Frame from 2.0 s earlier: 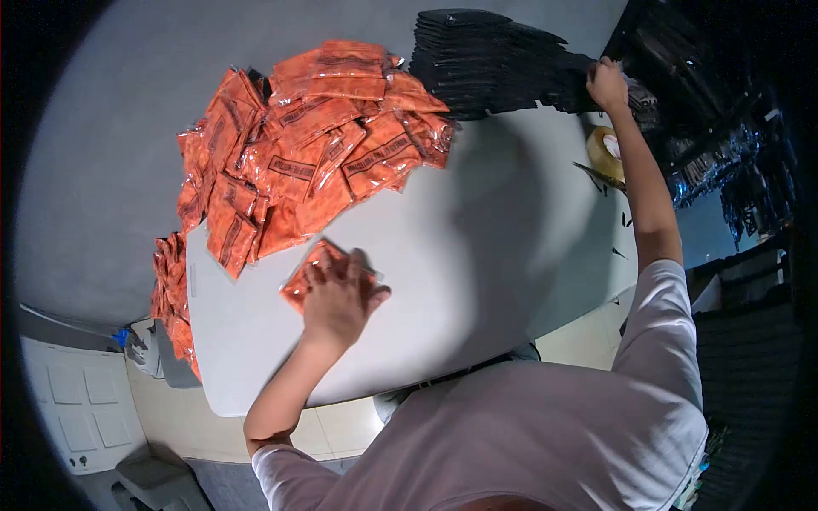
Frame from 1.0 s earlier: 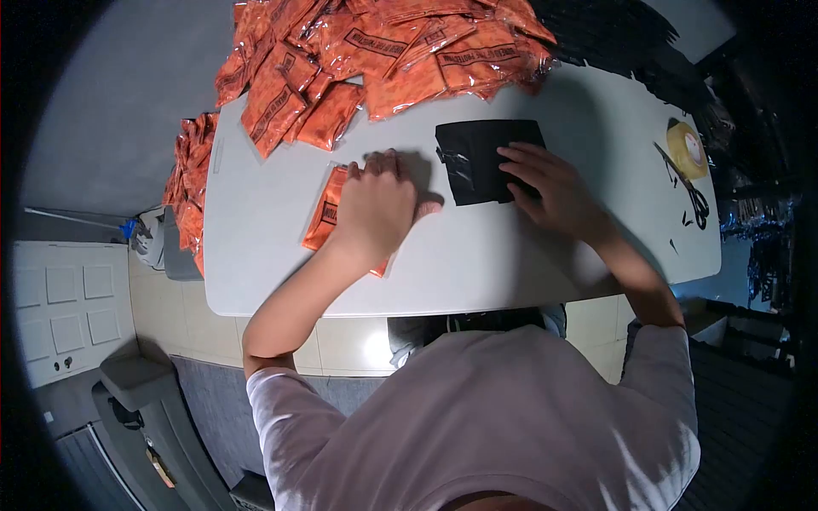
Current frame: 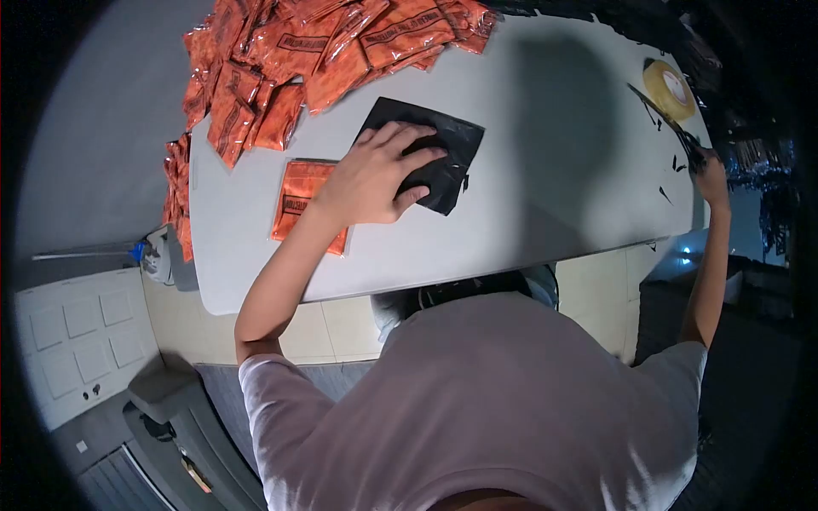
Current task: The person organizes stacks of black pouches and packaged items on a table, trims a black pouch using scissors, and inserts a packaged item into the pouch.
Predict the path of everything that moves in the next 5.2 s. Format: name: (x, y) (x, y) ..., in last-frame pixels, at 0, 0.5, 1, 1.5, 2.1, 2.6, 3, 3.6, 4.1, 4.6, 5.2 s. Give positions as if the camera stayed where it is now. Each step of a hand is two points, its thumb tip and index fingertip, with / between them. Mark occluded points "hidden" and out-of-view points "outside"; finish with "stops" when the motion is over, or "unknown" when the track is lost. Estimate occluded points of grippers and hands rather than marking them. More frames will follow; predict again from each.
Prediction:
black plastic pouch: (422, 153) (415, 159) (417, 149) (396, 112) (372, 98) (354, 87) (352, 86) (349, 88) (345, 87) (343, 87) (357, 72)
large black-handled scissors: (675, 130) (673, 133) (673, 146) (552, 164) (486, 158) (475, 167) (471, 162) (470, 161) (464, 159) (465, 155) (632, 129)
left hand: (420, 188)/(440, 154) (456, 151)/(457, 124) (455, 130)/(447, 114) (421, 63)/(406, 53) (394, 28)/(387, 25) (364, 14)/(360, 7) (356, 14)/(352, 8) (355, 14)/(351, 8) stops
right hand: (700, 163)/(698, 146) (698, 168)/(694, 149) (673, 181)/(677, 188) (573, 216)/(547, 209) (481, 260)/(492, 219) (469, 272)/(483, 230) (464, 268)/(482, 231) (460, 266)/(481, 231) (458, 259)/(484, 240) (453, 254)/(488, 242) (647, 139)/(621, 151)

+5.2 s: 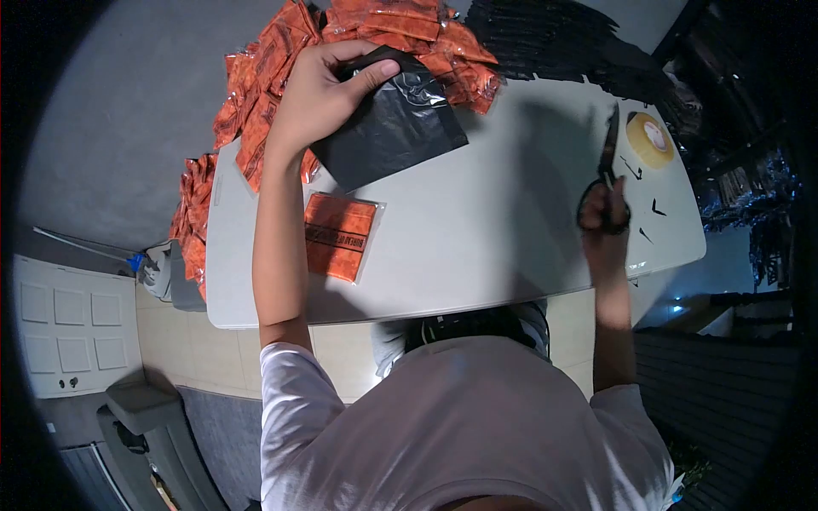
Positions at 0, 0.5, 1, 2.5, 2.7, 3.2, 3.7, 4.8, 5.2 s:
black plastic pouch: (387, 121) (409, 119) (402, 147) (397, 141) (411, 124) (482, 172) (481, 169) (414, 112) (406, 95)
large black-handled scissors: (606, 172) (589, 177) (502, 192) (549, 159) (581, 166) (604, 177) (560, 143) (531, 200) (522, 162)
left hand: (392, 74)/(389, 66) (405, 82)/(402, 73) (421, 95)/(417, 89) (412, 83)/(411, 78) (408, 72)/(409, 64) (416, 180)/(424, 170) (474, 200)/(478, 180) (370, 82)/(372, 80) (346, 79)/(352, 73)
right hand: (621, 181)/(599, 194) (596, 213)/(574, 215) (495, 280)/(508, 252) (548, 198)/(537, 206) (620, 171)/(576, 176) (624, 184)/(594, 203) (580, 136)/(554, 157) (509, 275)/(540, 255) (492, 235)/(541, 210)

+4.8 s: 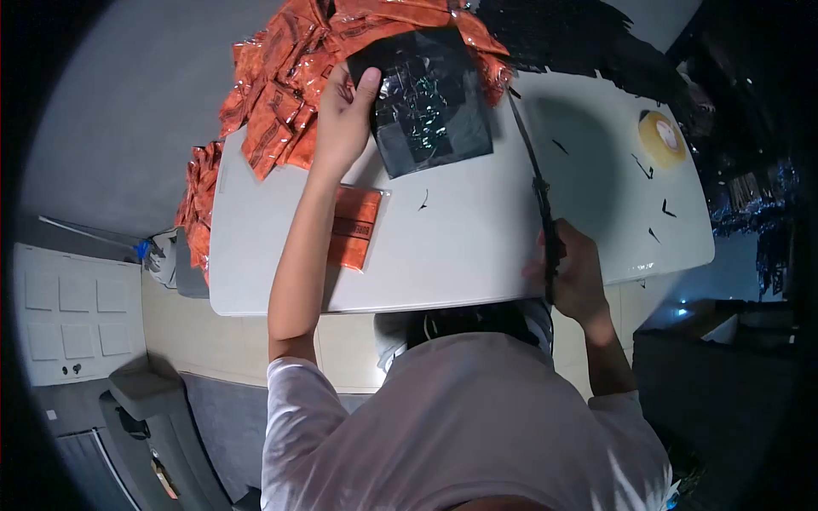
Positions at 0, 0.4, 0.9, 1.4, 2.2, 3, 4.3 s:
black plastic pouch: (422, 101) (415, 83) (425, 92) (431, 96) (437, 101) (402, 119) (454, 110)
large black-handled scissors: (541, 194) (533, 155) (524, 138) (525, 134) (557, 130) (594, 148) (595, 140)
left hand: (377, 69)/(380, 68) (351, 65)/(359, 60) (359, 71)/(377, 54) (367, 75)/(389, 61) (375, 77)/(399, 67) (361, 77)/(380, 83) (436, 136)/(441, 108)
right hand: (515, 271)/(548, 251) (499, 229)/(550, 205) (502, 212)/(551, 191) (500, 206)/(548, 189) (531, 187)/(560, 196) (585, 180)/(605, 189) (538, 178)/(544, 139)

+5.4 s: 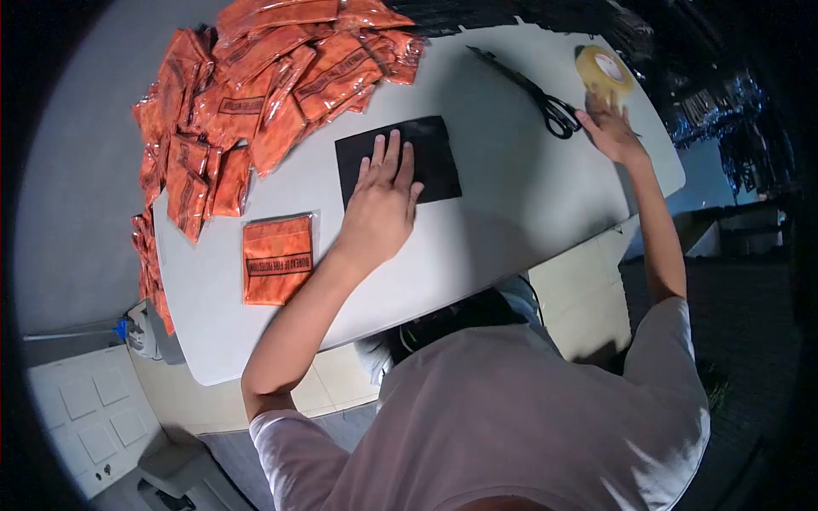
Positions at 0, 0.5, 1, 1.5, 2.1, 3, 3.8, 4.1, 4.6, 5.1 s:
left hand: (418, 187)/(405, 146) (404, 179)/(377, 140) (404, 181)/(378, 143) (405, 181)/(377, 143) (420, 192)/(376, 144) (389, 176)/(373, 133) (349, 180)/(340, 141) (347, 184)/(331, 146) (335, 191)/(320, 153) (227, 253)/(218, 249)
right hand: (573, 115)/(582, 90) (496, 44)/(495, 49) (482, 49)/(474, 45) (493, 49)/(488, 47) (628, 106)/(630, 105) (381, 208)/(379, 137) (379, 197)/(365, 128) (369, 202)/(351, 139) (388, 196)/(379, 122) (388, 207)/(377, 132)

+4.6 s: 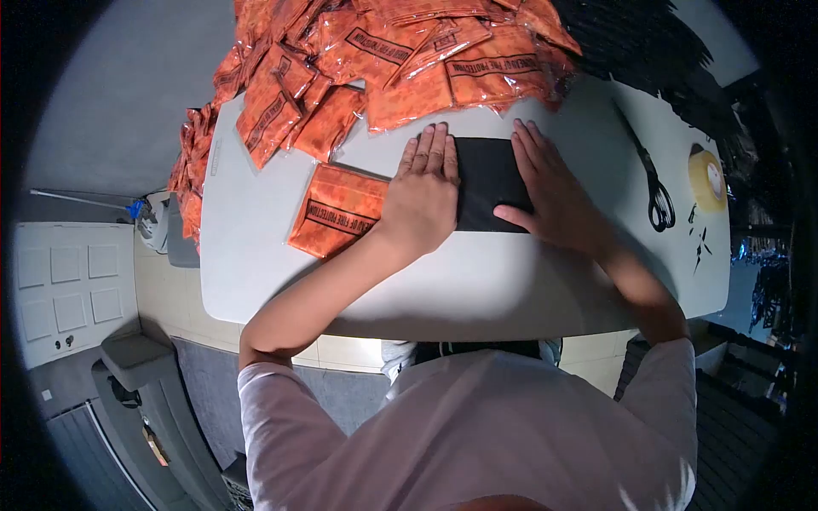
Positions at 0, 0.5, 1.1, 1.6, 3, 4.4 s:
black plastic pouch: (483, 184) (483, 184) (467, 236) (465, 234) (459, 226) (459, 226)
orange item in clear wrapper: (340, 215) (348, 212) (367, 188) (549, 201) (547, 202) (556, 200)
left hand: (446, 183)/(445, 137) (308, 205)/(295, 193) (321, 217)/(287, 184) (510, 228)/(491, 189) (579, 186)/(570, 140) (536, 250)/(546, 223)
right hand: (497, 214)/(519, 137) (491, 224)/(512, 146) (455, 235)/(460, 158) (593, 153)/(588, 143) (532, 234)/(567, 166) (576, 271)/(586, 238)

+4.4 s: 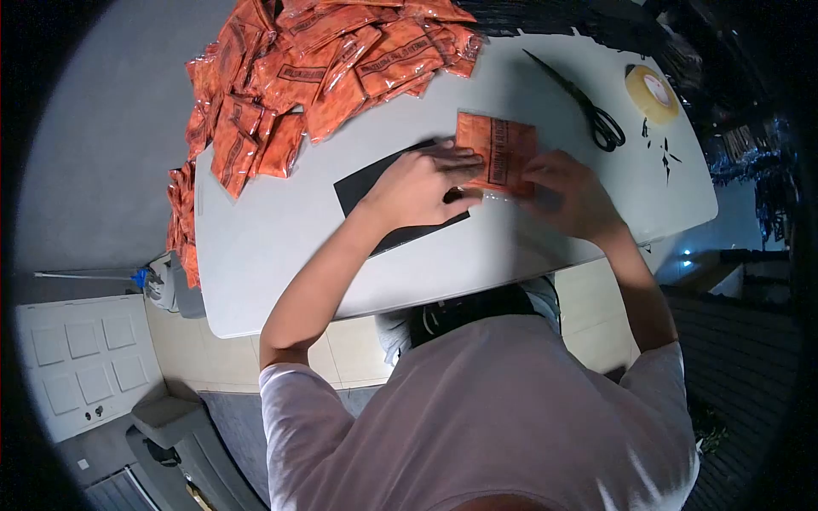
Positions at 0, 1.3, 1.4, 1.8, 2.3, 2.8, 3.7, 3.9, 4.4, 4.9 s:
black plastic pouch: (400, 198) (401, 200) (401, 201) (397, 202) (407, 198) (395, 190) (383, 188) (380, 196) (372, 184) (376, 157)
orange item in clear wrapper: (496, 155) (482, 118) (483, 117) (486, 139) (479, 155) (459, 142) (455, 162) (448, 152) (432, 140) (430, 142)
left hand: (474, 195)/(477, 170) (423, 184)/(450, 163) (423, 185)/(448, 167) (423, 170)/(424, 163) (424, 166)/(427, 162) (422, 152)/(414, 166) (417, 146)/(418, 145) (407, 144)/(409, 141) (400, 130)/(399, 134) (412, 131)/(411, 134)
right hand: (525, 206)/(523, 173) (500, 120)/(489, 108) (509, 129)/(498, 117) (515, 131)/(501, 122) (499, 146)/(487, 144) (478, 134)/(469, 127) (452, 175)/(452, 157) (471, 176)/(431, 116) (446, 147)/(433, 125) (436, 156)/(427, 135)

